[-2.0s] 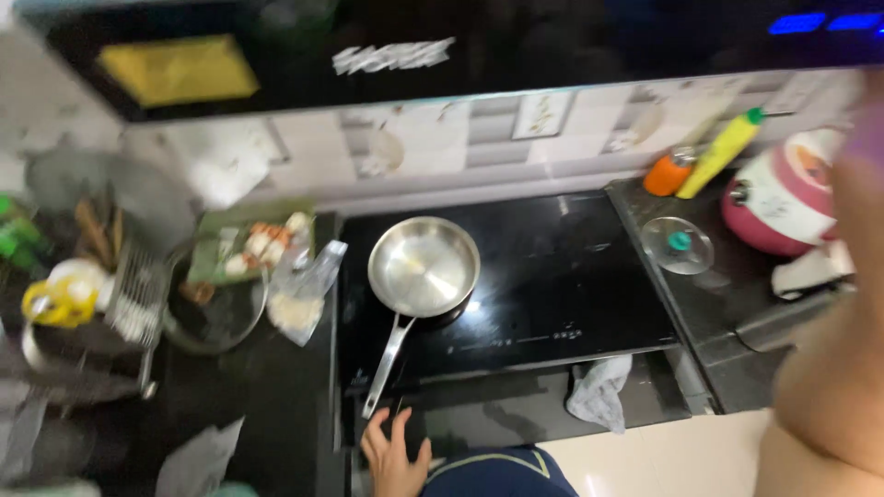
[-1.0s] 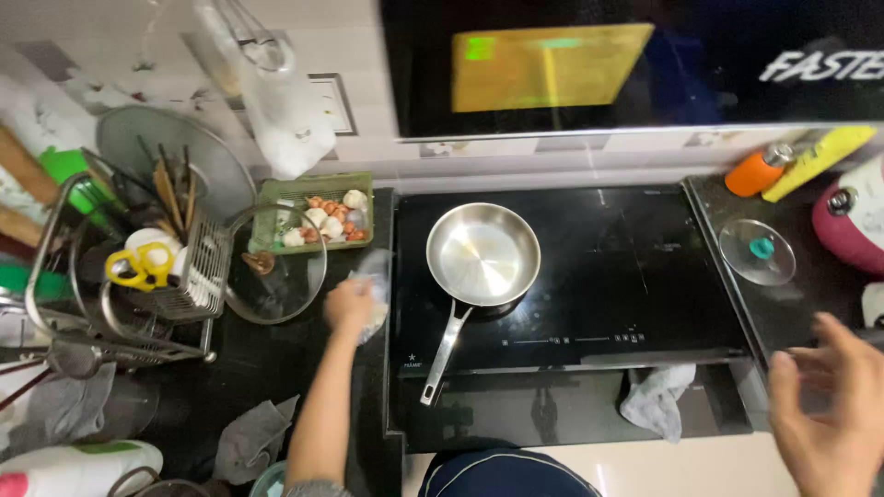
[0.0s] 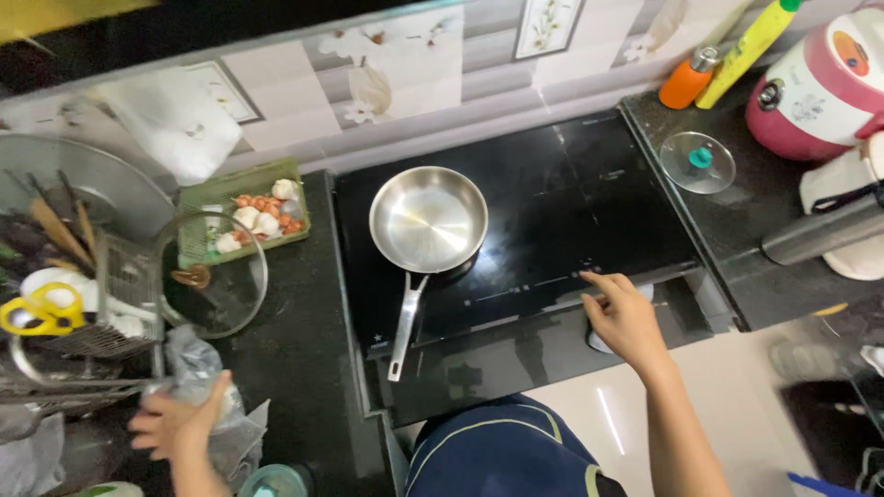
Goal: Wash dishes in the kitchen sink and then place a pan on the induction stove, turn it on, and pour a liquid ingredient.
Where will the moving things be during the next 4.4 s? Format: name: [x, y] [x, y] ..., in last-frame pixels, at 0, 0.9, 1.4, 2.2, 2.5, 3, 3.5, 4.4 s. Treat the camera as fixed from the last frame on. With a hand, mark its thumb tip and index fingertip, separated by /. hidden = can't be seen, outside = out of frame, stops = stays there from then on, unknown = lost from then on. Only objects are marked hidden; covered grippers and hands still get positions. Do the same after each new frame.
clear plastic bag with pale food: [200, 384] [244, 371] stops
left hand: [226, 381]/[146, 407] [472, 415]/[459, 405] [476, 419]/[464, 408] [486, 410]/[473, 399] stops
right hand: [585, 297]/[583, 273] [607, 316]/[604, 273] [604, 320]/[596, 275] [608, 315]/[600, 266] [613, 314]/[607, 264] [611, 309]/[606, 262] stops

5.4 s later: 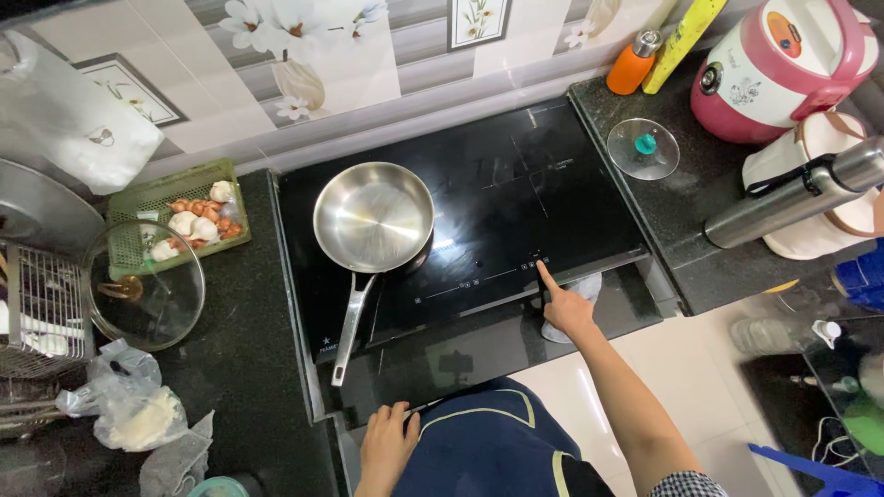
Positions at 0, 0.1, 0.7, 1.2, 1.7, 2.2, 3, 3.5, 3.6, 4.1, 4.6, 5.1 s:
round teal container lid: [218, 489] [218, 489] [218, 489] [218, 489] [218, 489] [218, 489] [218, 489] [218, 489] [218, 489] outside [256, 427] [268, 408]
round steel container of meat: outside outside outside outside outside outside outside outside outside outside outside [268, 491]
left hand: [415, 418]/[404, 408] [414, 417]/[404, 407] [413, 416]/[402, 407] [411, 417]/[400, 406] [404, 425]/[393, 416] [407, 425]/[396, 415] [418, 462]/[404, 456] outside outside outside outside outside
right hand: [552, 307]/[541, 260] [552, 307]/[541, 259] [552, 310]/[544, 261] [477, 328]/[457, 288] [455, 338]/[433, 299] [458, 375]/[444, 353] [558, 354]/[565, 344] outside outside outside [240, 491]/[246, 411] [263, 445]/[262, 380]

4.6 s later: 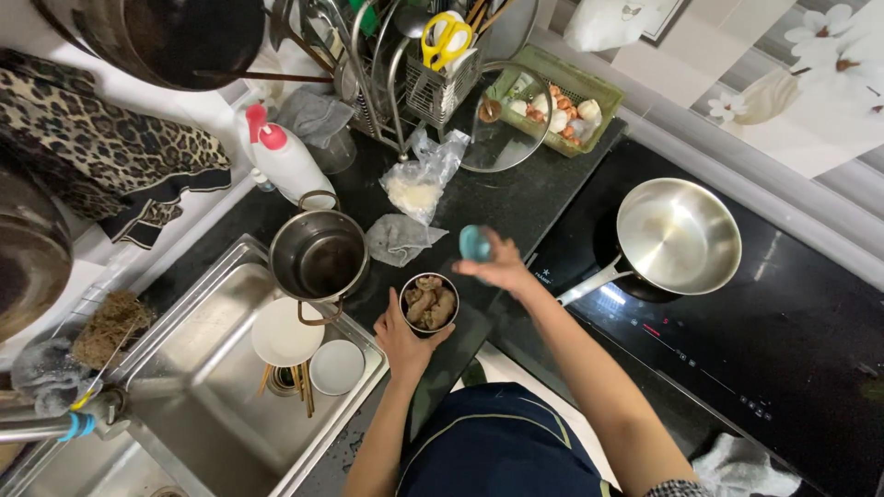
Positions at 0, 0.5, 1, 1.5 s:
round teal container lid: [475, 244] [479, 242] [469, 274] [469, 274]
round steel container of meat: [428, 302] [447, 290] [437, 302] [437, 302]
left hand: [454, 330]/[396, 294] [466, 319]/[421, 278] [435, 351]/[389, 311] [413, 374]/[390, 355]
right hand: [454, 270]/[480, 229] [460, 260]/[490, 221] [411, 135]/[403, 103] unknown

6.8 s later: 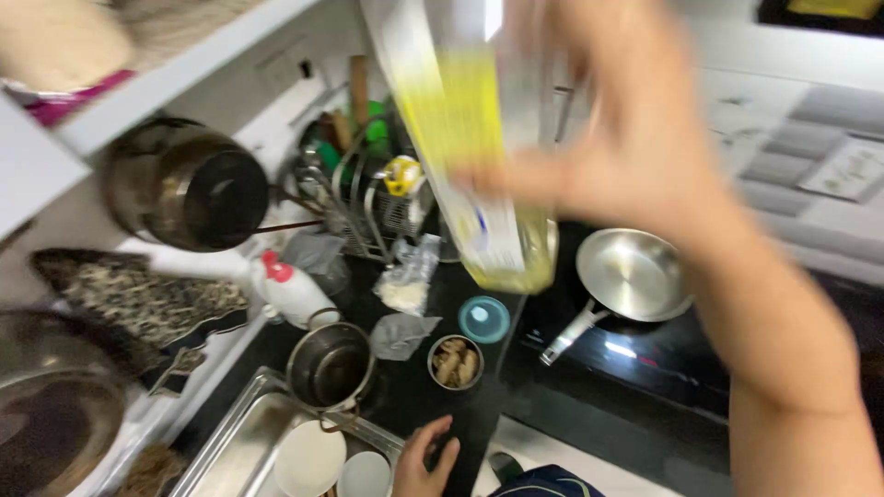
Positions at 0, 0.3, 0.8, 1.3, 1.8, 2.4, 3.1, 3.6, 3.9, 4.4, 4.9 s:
cooking oil bottle with blue cap: hidden [599, 315] [745, 384] [764, 332] [717, 309] [717, 303] [704, 334] [729, 289] [727, 282] [728, 279] [718, 281]
left hand: [455, 443]/[447, 420] [521, 376]/[516, 355] [696, 310]/[708, 269] [714, 286]/[724, 255] [710, 277]/[712, 252] [685, 254]/[711, 231] [650, 269]/[672, 275] [634, 252]/[638, 232] [624, 299]/[628, 282] [633, 378]/[633, 364] [629, 406]/[627, 396]

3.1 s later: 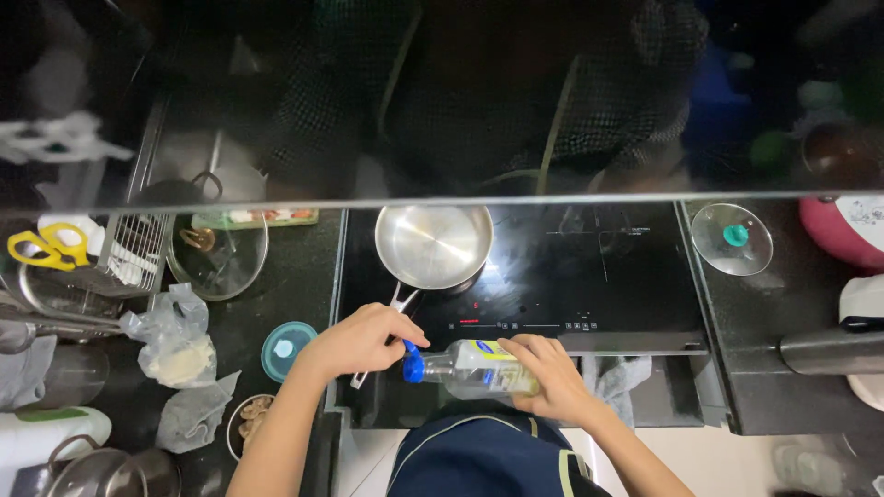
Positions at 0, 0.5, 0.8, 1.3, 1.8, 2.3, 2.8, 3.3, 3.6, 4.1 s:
cooking oil bottle with blue cap: [486, 367] [490, 281] [486, 268] [486, 259] [480, 266] [480, 265] [493, 247] [492, 243] stops
left hand: [403, 339]/[426, 330] [383, 313]/[376, 284] [406, 357]/[402, 331] [465, 392]/[459, 373] [480, 398]/[475, 383] [479, 432]/[472, 414] [467, 463]/[459, 444] [471, 445]/[464, 428] [477, 443]/[471, 428] [478, 441]/[473, 426]
right hand: [517, 395]/[504, 337] [514, 322]/[511, 267] [511, 307]/[511, 251] [507, 300]/[510, 246] [504, 305]/[504, 252] [502, 307]/[508, 254] [510, 286]/[520, 237] [511, 281]/[517, 234] stops

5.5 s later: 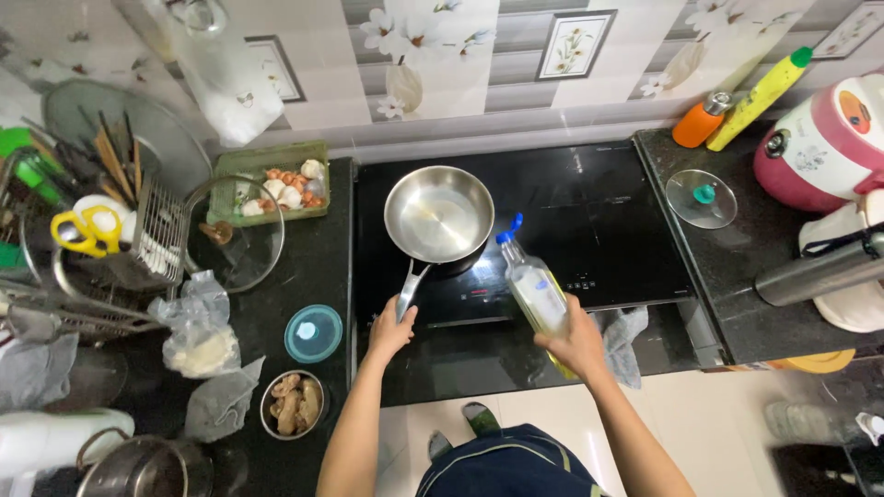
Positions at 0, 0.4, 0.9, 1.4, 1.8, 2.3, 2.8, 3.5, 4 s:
stainless steel frying pan: [439, 214] [426, 209] [421, 204] [415, 195] [430, 195] [427, 216] [430, 219] stops
cooking oil bottle with blue cap: [540, 300] [561, 308] [564, 315] [556, 312] [551, 308] [550, 311] [519, 272] [505, 255] [508, 253]
left hand: [413, 308]/[397, 296] [411, 313]/[402, 309] [408, 302]/[401, 320] [401, 305]/[400, 323] [408, 299]/[413, 322] [403, 303]/[394, 325] [404, 304]/[392, 326] [393, 333]/[365, 315] [395, 428]/[390, 415]
right hand: [536, 338]/[563, 293] [555, 351]/[583, 308] [562, 359]/[587, 319] [554, 356]/[580, 314] [550, 352]/[574, 311] [550, 354]/[576, 315] [535, 317]/[547, 265] [521, 295]/[530, 246] [524, 290]/[533, 244]

